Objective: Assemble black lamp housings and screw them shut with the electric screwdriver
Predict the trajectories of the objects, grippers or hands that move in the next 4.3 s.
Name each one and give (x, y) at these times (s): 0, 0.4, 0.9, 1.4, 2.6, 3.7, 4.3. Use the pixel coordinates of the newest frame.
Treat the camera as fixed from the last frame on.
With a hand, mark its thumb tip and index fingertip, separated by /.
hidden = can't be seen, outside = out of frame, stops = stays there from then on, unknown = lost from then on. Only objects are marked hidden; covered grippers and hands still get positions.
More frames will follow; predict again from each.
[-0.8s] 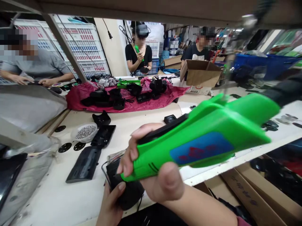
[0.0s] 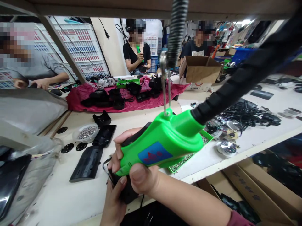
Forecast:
green electric screwdriver: (156, 146) (181, 142) (164, 117) (132, 90) stops
black lamp housing base shell: (122, 187) (123, 186) (123, 174) (124, 177) (122, 181) (123, 179) (126, 179)
black lamp housing cover: (125, 182) (126, 180) (130, 166) (138, 164) (136, 137) stops
clear faceted lamp lens: hidden hidden hidden hidden (117, 164) (109, 158) (112, 159)
left hand: (124, 173)/(116, 160) (126, 173)/(119, 159) (100, 167)/(116, 157) (106, 167)/(126, 157) (106, 168)/(122, 161) (110, 167)/(125, 160) (110, 166)/(126, 159)
right hand: (137, 170)/(119, 142) (150, 160)/(131, 133) (155, 135)/(161, 112) (125, 184)/(133, 146) (129, 145)/(131, 129) (121, 153)/(120, 156) (123, 154)/(122, 156)

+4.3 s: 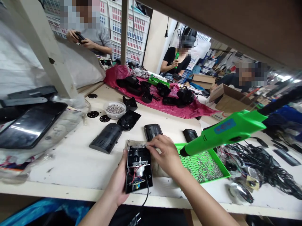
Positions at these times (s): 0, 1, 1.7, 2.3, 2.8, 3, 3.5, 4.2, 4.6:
black lamp housing base shell: (138, 169) hidden (149, 181) (138, 168) (138, 167) (138, 167) (140, 167) (142, 167) (143, 168)
lamp motor assembly with circuit board and cord: (139, 170) hidden (150, 183) (139, 166) (139, 164) (138, 164) (140, 164) (143, 166) (144, 168)
clear faceted lamp lens: (137, 144) (153, 158) (149, 160) (136, 145) (135, 145) (135, 146) (136, 145) (138, 145) (139, 146)
right hand: (149, 145)/(146, 147) (152, 164)/(148, 150) (157, 166)/(149, 146) (158, 170)/(160, 152) (163, 176)/(164, 162) (163, 175)/(163, 162) (162, 176)/(162, 163) (160, 176)/(160, 163) (159, 176)/(159, 164)

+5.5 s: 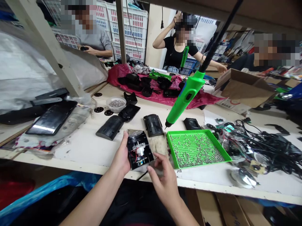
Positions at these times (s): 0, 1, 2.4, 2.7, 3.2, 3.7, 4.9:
black lamp housing base shell: (140, 151) (140, 152) (135, 147) (135, 147) (134, 146) (137, 139) (135, 140)
lamp motor assembly with circuit board and cord: (140, 150) (141, 154) (145, 152) (144, 153) (141, 150) (160, 147) (157, 144)
clear faceted lamp lens: (135, 133) (136, 134) (135, 131) (136, 131) (138, 130) (138, 125) (140, 126)
left hand: (129, 132)/(141, 135) (128, 133)/(137, 134) (130, 125)/(135, 127) (131, 124)/(135, 126) (133, 122)/(136, 123) (140, 134)/(135, 122) (161, 149)/(149, 131)
right hand: (151, 166)/(154, 154) (197, 185)/(191, 170) (159, 165)/(157, 153) (152, 158)/(151, 153) (149, 156)/(147, 159) (169, 144)/(170, 153) (154, 154)/(158, 151)

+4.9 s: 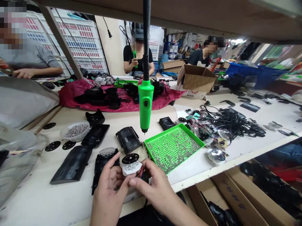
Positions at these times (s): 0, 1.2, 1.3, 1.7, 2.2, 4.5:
black lamp housing base shell: (103, 168) (103, 168) (103, 168) (103, 168) (103, 168) (99, 173)
lamp motor assembly with circuit board and cord: (131, 166) (132, 177) (133, 178) (134, 175) (135, 171) (139, 169)
left hand: (135, 172)/(120, 153) (133, 176)/(135, 184) (133, 175)/(134, 186) (130, 173)/(139, 162) (132, 172)/(135, 160) (103, 189)/(102, 176)
right hand: (129, 181)/(135, 173) (144, 173)/(144, 174) (146, 175)/(145, 174) (149, 170)/(147, 169) (151, 169)/(146, 164) (148, 167)/(148, 168)

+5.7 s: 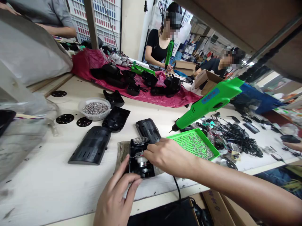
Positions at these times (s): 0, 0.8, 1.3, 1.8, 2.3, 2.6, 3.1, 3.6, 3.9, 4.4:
black lamp housing base shell: (141, 160) (141, 157) (140, 157) (142, 156) (144, 157) (146, 157) stops
lamp motor assembly with circuit board and cord: (142, 161) (141, 159) (140, 159) (140, 159) (141, 159) (141, 159) (143, 160) (142, 160) (144, 158) (146, 156)
left hand: (137, 180)/(138, 179) (137, 177)/(138, 180) (137, 178)/(137, 179) (138, 176)/(139, 181) (141, 177)/(139, 179) (141, 177)/(136, 179) (142, 177)/(136, 182) (140, 175)/(135, 184) (141, 175)/(135, 181) (143, 174)/(136, 178)
right hand: (150, 156)/(151, 160) (150, 156)/(150, 160) (150, 156)/(151, 160) (151, 156)/(149, 159) (146, 159)/(151, 158) (165, 152)/(161, 153) (152, 156)/(154, 159) (152, 155)/(153, 159) (155, 157)/(156, 159) (161, 181)/(161, 165)

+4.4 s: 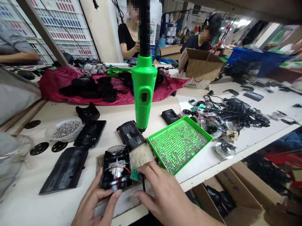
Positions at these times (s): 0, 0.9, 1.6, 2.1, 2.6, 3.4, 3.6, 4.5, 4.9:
lamp motor assembly with circuit board and cord: (118, 168) (114, 173) (118, 171) (120, 168) (119, 167) (115, 174) (114, 174) (116, 173) (118, 173)
clear faceted lamp lens: (117, 149) (115, 151) (115, 153) (116, 151) (117, 150) (108, 155) (100, 161) (102, 159) (105, 157)
left hand: (117, 189)/(112, 194) (113, 193)/(105, 192) (112, 198)/(108, 189) unknown
right hand: (137, 191)/(136, 174) (127, 186)/(125, 188) (127, 187)/(123, 186) (126, 189)/(127, 191) (128, 181)/(126, 181) (136, 204)/(133, 174) (146, 201)/(139, 181) (140, 180)/(134, 171) (137, 181)/(133, 181)

